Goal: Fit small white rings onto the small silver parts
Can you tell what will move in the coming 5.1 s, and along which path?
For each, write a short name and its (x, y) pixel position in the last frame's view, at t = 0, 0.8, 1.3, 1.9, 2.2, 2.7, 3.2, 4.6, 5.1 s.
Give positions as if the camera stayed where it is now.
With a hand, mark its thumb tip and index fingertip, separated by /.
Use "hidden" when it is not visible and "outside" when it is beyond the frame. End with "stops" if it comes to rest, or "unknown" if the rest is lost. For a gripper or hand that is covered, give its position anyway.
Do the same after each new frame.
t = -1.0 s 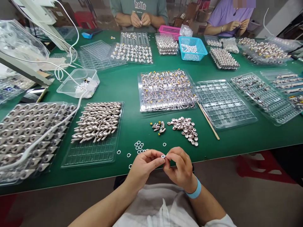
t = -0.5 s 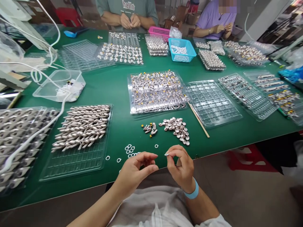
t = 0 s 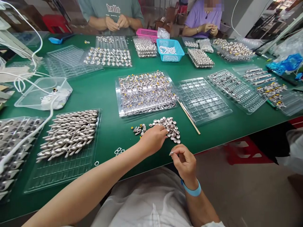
small white ring: (171, 153) (173, 154) (155, 161) (144, 164) (140, 169) (140, 169) (146, 160) hidden hidden
round silver cap: hidden hidden (153, 154) (138, 157) (138, 161) (139, 162) (140, 160) (143, 161) (139, 159)
left hand: (166, 136)/(167, 136) (160, 141)/(163, 142) (153, 156)/(150, 154) (139, 160)/(141, 155) (138, 163)/(144, 157) (139, 164)/(142, 160) (140, 164)/(142, 157) (140, 164)/(147, 157) (140, 159)/(143, 157)
right hand: (174, 154)/(173, 155) (176, 152)/(176, 155) (158, 162)/(158, 164) (149, 166)/(145, 168) (146, 169)/(141, 173) (147, 169)/(142, 170) (150, 161)/(149, 164) (148, 160)/(148, 162) (145, 162)/(146, 152)

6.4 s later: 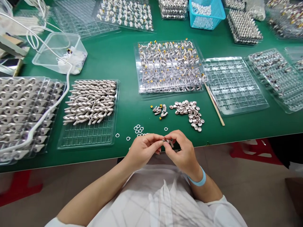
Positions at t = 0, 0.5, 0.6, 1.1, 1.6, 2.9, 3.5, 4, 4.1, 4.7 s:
silver part with yellow tab: (168, 142) (167, 144) (166, 144) (166, 146) (166, 140) (165, 143) (167, 148) (163, 142) (162, 142) (165, 146)
left hand: (165, 143)/(167, 141) (163, 144)/(167, 143) (163, 145)/(167, 144) (163, 148)/(167, 148) (164, 140)/(165, 140) (166, 150)/(165, 140) (167, 147)/(166, 142) (164, 145)/(164, 143) (164, 144)/(164, 143) (165, 144)/(166, 141)

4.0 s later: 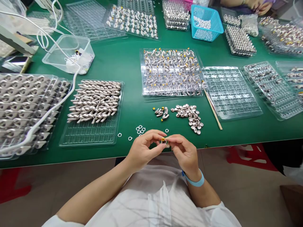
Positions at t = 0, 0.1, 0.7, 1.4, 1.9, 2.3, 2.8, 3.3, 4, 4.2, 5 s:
silver part with yellow tab: (164, 143) (163, 143) (166, 146) (168, 144) (166, 144) (167, 146) (168, 150) (166, 146) (165, 146) (164, 146) (168, 138)
left hand: (166, 145)/(165, 143) (165, 144)/(165, 143) (166, 144)/(167, 142) (168, 144)/(170, 138) (166, 144)/(169, 139) (166, 145)/(170, 143) (166, 148)/(174, 146) (166, 145)/(169, 142) (164, 144)/(168, 142) (162, 144)/(167, 143) (167, 135)/(169, 132)
right hand: (173, 145)/(169, 142) (174, 144)/(171, 139) (170, 145)/(169, 145) (173, 146)/(171, 144) (173, 145)/(171, 145) (173, 145)/(171, 147) (171, 146)/(173, 148) (170, 143)/(168, 145) (168, 143)/(168, 146) (167, 144)/(167, 146) (169, 143)/(170, 137)

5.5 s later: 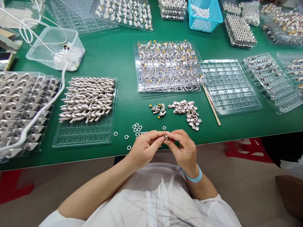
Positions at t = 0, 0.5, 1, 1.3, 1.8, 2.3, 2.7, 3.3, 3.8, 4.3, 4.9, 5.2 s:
round silver cap: (166, 137) (166, 139) (164, 142) (164, 142) (163, 141) (167, 140) (165, 139) (165, 143) (164, 144) (165, 143) (165, 146) (165, 146)
silver part with yellow tab: (165, 138) (163, 140) (161, 141) (162, 143) (162, 143) (164, 139) (164, 140) (164, 145) (164, 145) (164, 145) (164, 147) (164, 147)
left hand: (165, 138)/(170, 136) (163, 141)/(167, 140) (165, 142)/(164, 144) (165, 142)/(162, 145) (164, 141)/(160, 146) (164, 141)/(164, 136) (159, 143)/(167, 142) (158, 145)/(164, 145) (158, 146)/(164, 145) (158, 147)/(164, 146) stops
right hand: (167, 141)/(167, 135) (167, 143)/(166, 136) (167, 145)/(164, 137) (167, 146)/(162, 138) (167, 147)/(161, 137) (168, 143)/(164, 137) (167, 143)/(163, 135) (168, 146)/(165, 139) (167, 147)/(165, 140) stops

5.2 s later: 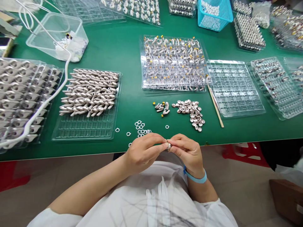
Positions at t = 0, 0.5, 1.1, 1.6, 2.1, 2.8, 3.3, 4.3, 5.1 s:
round silver cap: (169, 146) (168, 147) (168, 145) (168, 143) (167, 142) (165, 143) (167, 143) (165, 139) (167, 140)
silver part with yellow tab: (168, 147) (167, 147) (167, 146) (167, 144) (166, 144) (165, 145) (166, 144) (165, 141) (166, 140)
left hand: (162, 148)/(169, 148) (162, 147)/(168, 148) (161, 146)/(168, 147) (161, 145)/(170, 143) (161, 145)/(168, 143) (161, 146)/(165, 144) (162, 145)/(167, 146) (160, 142)/(165, 145) (158, 142)/(164, 145)
right hand: (170, 149)/(169, 141) (170, 150)/(169, 142) (169, 149)/(168, 142) (170, 148)/(167, 142) (168, 147)/(167, 135) (168, 147)/(164, 137) (169, 148)/(163, 138) (167, 144)/(161, 137) (167, 143)/(161, 141)

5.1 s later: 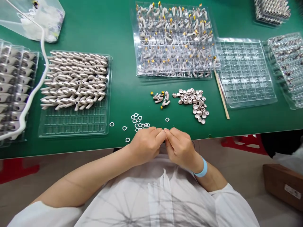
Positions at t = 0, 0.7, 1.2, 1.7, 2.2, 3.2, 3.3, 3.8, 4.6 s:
round silver cap: (167, 134) (169, 134) (170, 137) (170, 139) (169, 141) hidden hidden (136, 123) (92, 103)
silver part with yellow tab: (166, 135) (168, 135) (169, 138) (169, 140) (168, 142) hidden hidden (135, 124) (89, 104)
left hand: (157, 136)/(164, 139) (161, 138)/(169, 136) (161, 141)/(174, 138) (159, 143)/(173, 140) (158, 147)/(173, 142) (159, 140)/(167, 140) (159, 139)/(168, 139) (130, 125)/(137, 124) (91, 107)/(93, 105)
right hand: (168, 137)/(161, 135) (171, 140)/(165, 129) (172, 142)/(165, 132) (171, 144)/(164, 134) (170, 147)/(163, 139) (168, 141)/(161, 136) (168, 141)/(161, 135) (177, 134)/(172, 119) (172, 131)/(167, 123)

